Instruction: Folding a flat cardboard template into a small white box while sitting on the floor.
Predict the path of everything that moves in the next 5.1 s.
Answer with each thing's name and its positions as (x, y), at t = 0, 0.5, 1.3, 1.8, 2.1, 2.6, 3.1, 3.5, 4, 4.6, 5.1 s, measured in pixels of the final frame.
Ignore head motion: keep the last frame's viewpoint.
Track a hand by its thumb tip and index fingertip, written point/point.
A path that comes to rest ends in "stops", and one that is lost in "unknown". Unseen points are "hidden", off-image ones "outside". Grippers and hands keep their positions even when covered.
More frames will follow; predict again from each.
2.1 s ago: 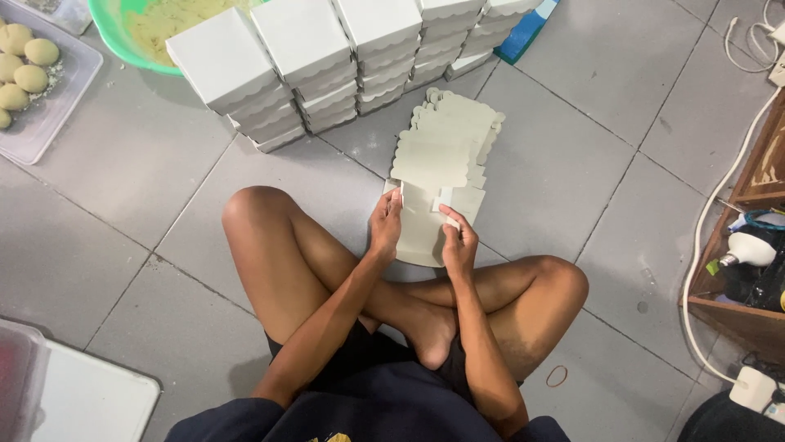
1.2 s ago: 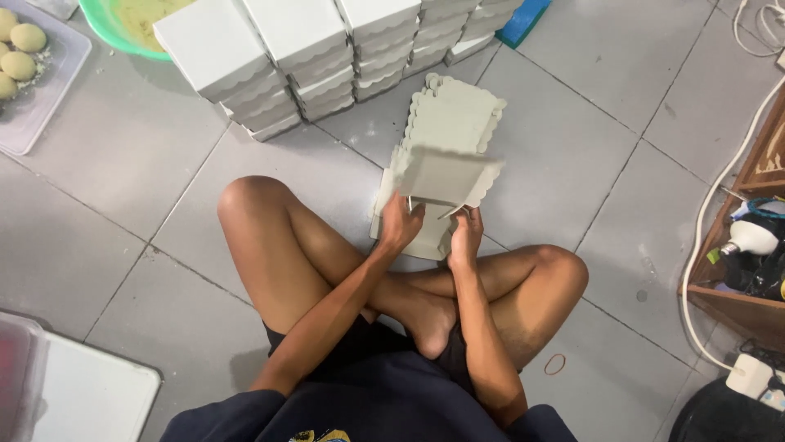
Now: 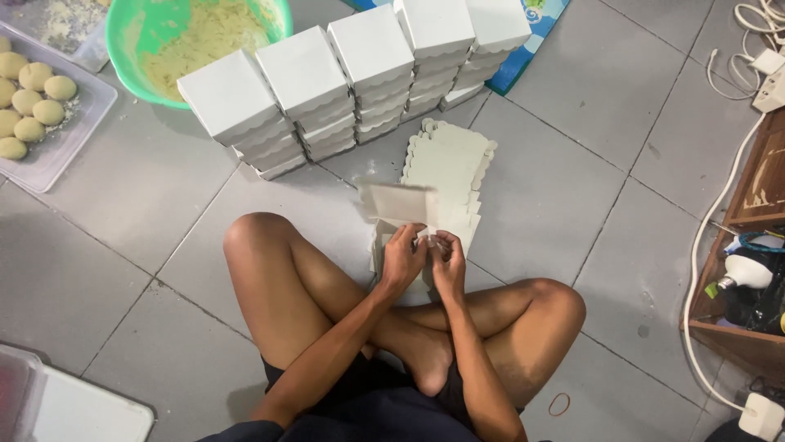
white scalloped cardboard box: (400, 223) (408, 243) (401, 249) (400, 248) (402, 247) (414, 230) (406, 224) (427, 245) (414, 262) (412, 267) (406, 264)
left hand: (426, 239)/(424, 230) (429, 252)/(421, 255) (387, 255)/(382, 253) (371, 267)/(366, 263) (434, 258)/(429, 253) (437, 262)/(433, 254) (411, 242)/(408, 232) (417, 261)/(416, 269) (440, 269)/(435, 251) (434, 261)/(426, 241) (428, 248)/(421, 234)
right hand: (429, 242)/(435, 235) (448, 243)/(441, 250) (440, 243)/(431, 248) (441, 240)/(438, 252) (442, 242)/(441, 251) (438, 246)/(444, 251) (431, 252)/(429, 244) (470, 227)/(455, 228) (434, 252)/(436, 238) (435, 247)/(429, 247) (433, 246)/(432, 253)

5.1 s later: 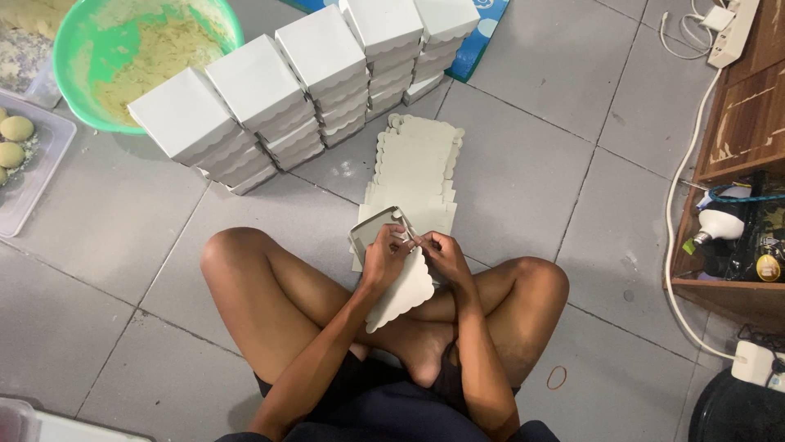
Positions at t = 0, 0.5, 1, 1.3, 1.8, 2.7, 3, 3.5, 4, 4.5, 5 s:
white scalloped cardboard box: (392, 263) (395, 262) (398, 260) (399, 260) (397, 261) (392, 261) (395, 264) (401, 249) (403, 241) (403, 256) (413, 267)
left hand: (412, 244)/(403, 231) (412, 241)/(404, 231) (410, 241)/(407, 232) (414, 248)/(410, 232) (417, 244)/(408, 234) (414, 243)/(405, 237) (417, 244)/(405, 230) (408, 236)/(401, 236) (391, 246)/(380, 226) (376, 217)/(375, 191) (383, 217)/(390, 211)
right hand: (416, 241)/(417, 249) (419, 237)/(419, 247) (419, 236)/(421, 247) (421, 236)/(423, 245) (417, 239)/(419, 246) (417, 240)/(420, 247) (420, 240)/(422, 246) (433, 229)/(426, 219) (422, 242)/(424, 223) (418, 235)/(431, 209) (442, 230)/(438, 215)

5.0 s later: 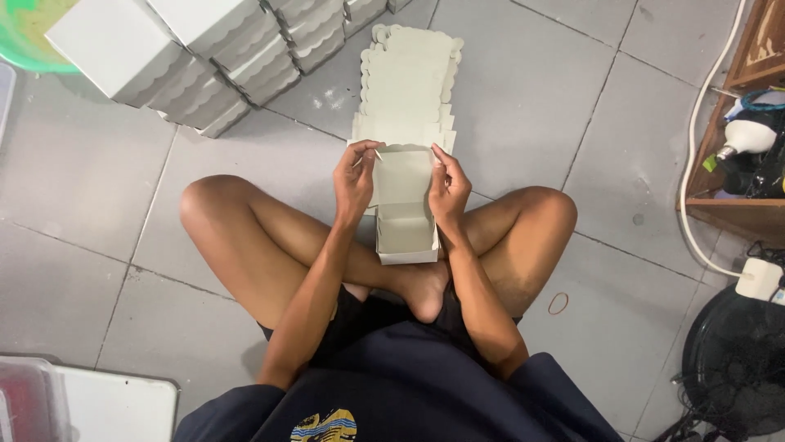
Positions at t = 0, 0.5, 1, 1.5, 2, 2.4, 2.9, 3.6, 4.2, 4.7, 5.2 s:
white scalloped cardboard box: (406, 206) (404, 205) (405, 209) (406, 211) (405, 211) (404, 209) (402, 170) (390, 182) (387, 172) (383, 173) (375, 175)
left hand: (370, 152)/(378, 145) (366, 156)/(388, 144) (377, 160)/(391, 165) (416, 182)/(403, 150) (395, 173)/(397, 160) (392, 165)/(385, 159) (388, 163)/(375, 160) (404, 171)/(402, 170) (402, 176)/(396, 171) (410, 184)/(404, 183) (413, 189)/(412, 188)
right hand: (437, 164)/(432, 147) (435, 161)/(424, 155) (444, 164)/(451, 146) (436, 168)/(435, 166) (427, 167)/(434, 168) (426, 165)/(428, 172) (431, 165)/(434, 170) (412, 177)/(419, 174) (420, 167)/(425, 173) (425, 177)/(430, 184) (426, 180)/(428, 184)

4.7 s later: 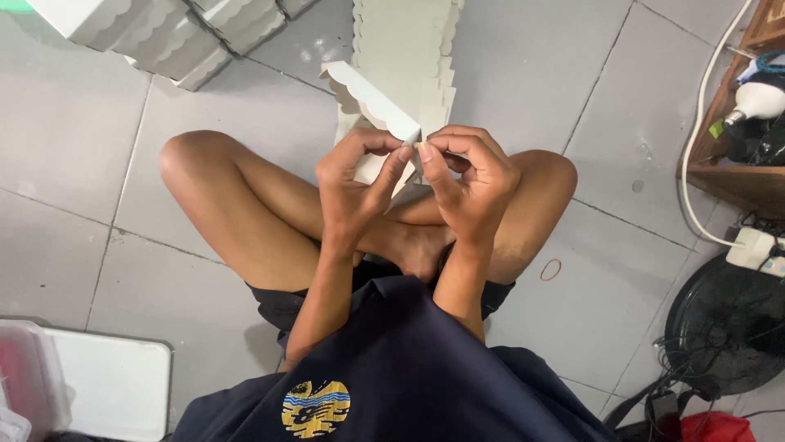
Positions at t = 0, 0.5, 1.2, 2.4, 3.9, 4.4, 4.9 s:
white scalloped cardboard box: (378, 133) (368, 134) (375, 127) (402, 130) (344, 97) (347, 112) (350, 107)
left hand: (408, 146)/(401, 145) (412, 152)/(410, 151) (421, 159)/(421, 144) (416, 159)/(427, 153) (419, 143)/(406, 118) (393, 151)/(393, 137) (400, 147)/(393, 136)
right hand: (425, 138)/(430, 147) (426, 142)/(428, 147) (424, 142)/(432, 148) (429, 142)/(435, 158) (397, 128)/(416, 129) (411, 135)/(428, 142) (407, 132)/(412, 140)

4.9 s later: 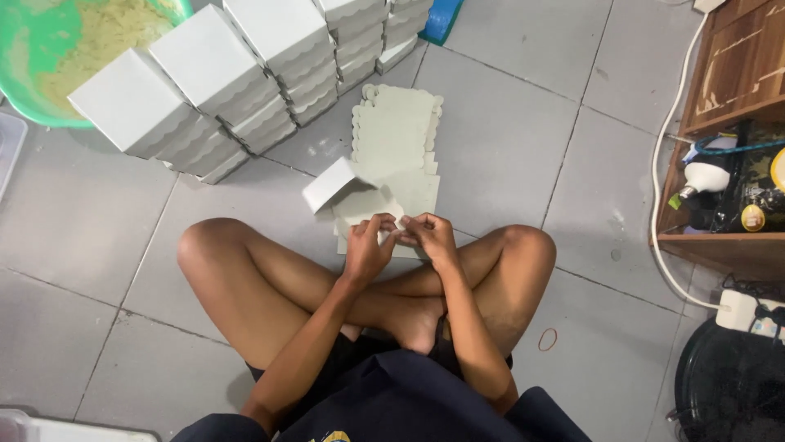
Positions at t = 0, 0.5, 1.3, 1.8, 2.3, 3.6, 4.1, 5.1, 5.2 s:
white scalloped cardboard box: (356, 201) (393, 170) (390, 174) (388, 172) (381, 175) (399, 220) (394, 218) (396, 214) (398, 208)
left hand: (400, 233)/(393, 224) (396, 225)/(396, 222) (399, 228)/(402, 220) (407, 239)/(408, 219) (392, 222)/(384, 228) (375, 221)/(385, 189) (357, 216)/(370, 200) (370, 207)/(366, 199) (374, 206)/(368, 193)
right hand: (405, 220)/(409, 226) (409, 219)/(408, 226) (408, 223)/(405, 228) (400, 223)/(408, 219) (385, 236)/(403, 196) (431, 205)/(426, 194) (433, 206)/(426, 196) (422, 207)/(433, 184) (423, 205)/(435, 182)

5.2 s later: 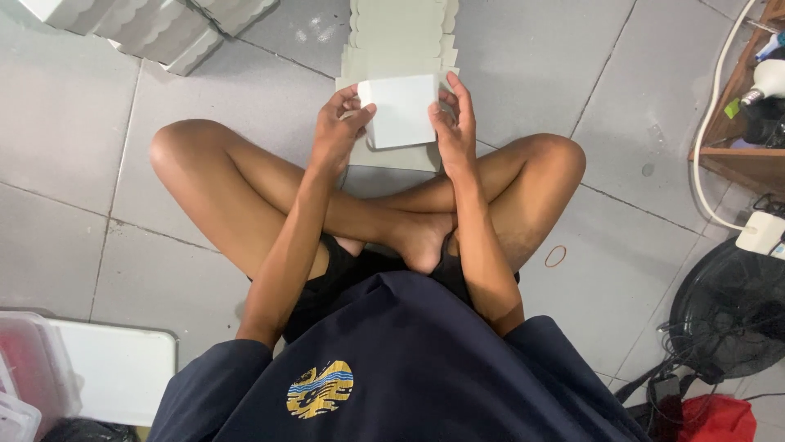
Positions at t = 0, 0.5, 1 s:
left hand: (370, 109)/(364, 91) (374, 108)/(376, 125) (379, 118)/(356, 108)
right hand: (430, 108)/(447, 77) (417, 112)/(432, 87) (411, 109)/(430, 87)

